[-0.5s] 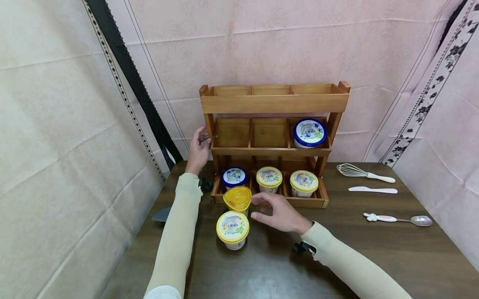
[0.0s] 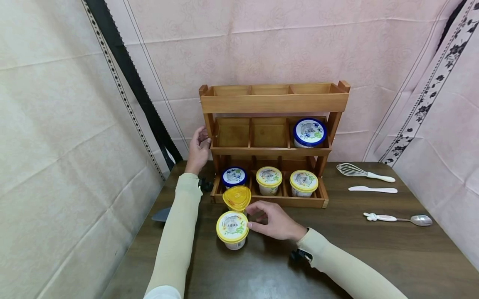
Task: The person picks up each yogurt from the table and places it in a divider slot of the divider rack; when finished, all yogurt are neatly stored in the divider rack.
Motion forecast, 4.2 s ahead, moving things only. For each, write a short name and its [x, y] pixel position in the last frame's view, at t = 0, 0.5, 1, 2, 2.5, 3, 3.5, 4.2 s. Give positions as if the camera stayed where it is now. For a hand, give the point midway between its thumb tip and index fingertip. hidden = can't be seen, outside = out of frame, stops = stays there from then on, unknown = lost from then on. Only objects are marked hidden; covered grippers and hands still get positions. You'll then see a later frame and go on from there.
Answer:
yogurt cup with round yellow-rimmed lid: [233, 230] [232, 230] [231, 231] [235, 225] [242, 210] [255, 184] [263, 157] [270, 135]
right hand: [245, 218] [238, 227] [233, 229] [239, 222] [246, 207] [259, 182] [267, 157] [273, 137]

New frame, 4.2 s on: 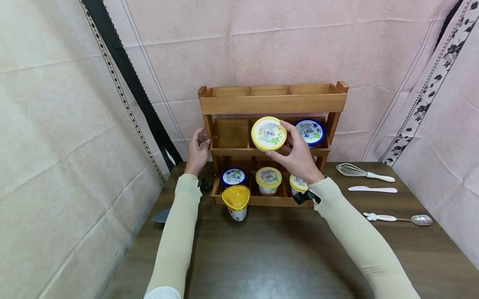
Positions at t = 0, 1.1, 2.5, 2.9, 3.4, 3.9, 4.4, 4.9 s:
right hand: [272, 137] [269, 135] [272, 160] [261, 175] [248, 188] [240, 197] [237, 198] [237, 194]

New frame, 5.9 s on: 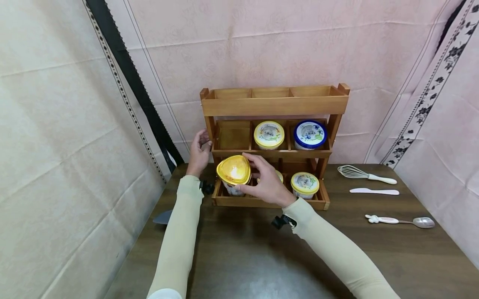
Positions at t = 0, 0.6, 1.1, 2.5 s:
yogurt cup with triangular yellow lid: [234, 174] [233, 153] [230, 140] [230, 134]
right hand: [237, 170] [235, 152] [234, 140] [232, 132]

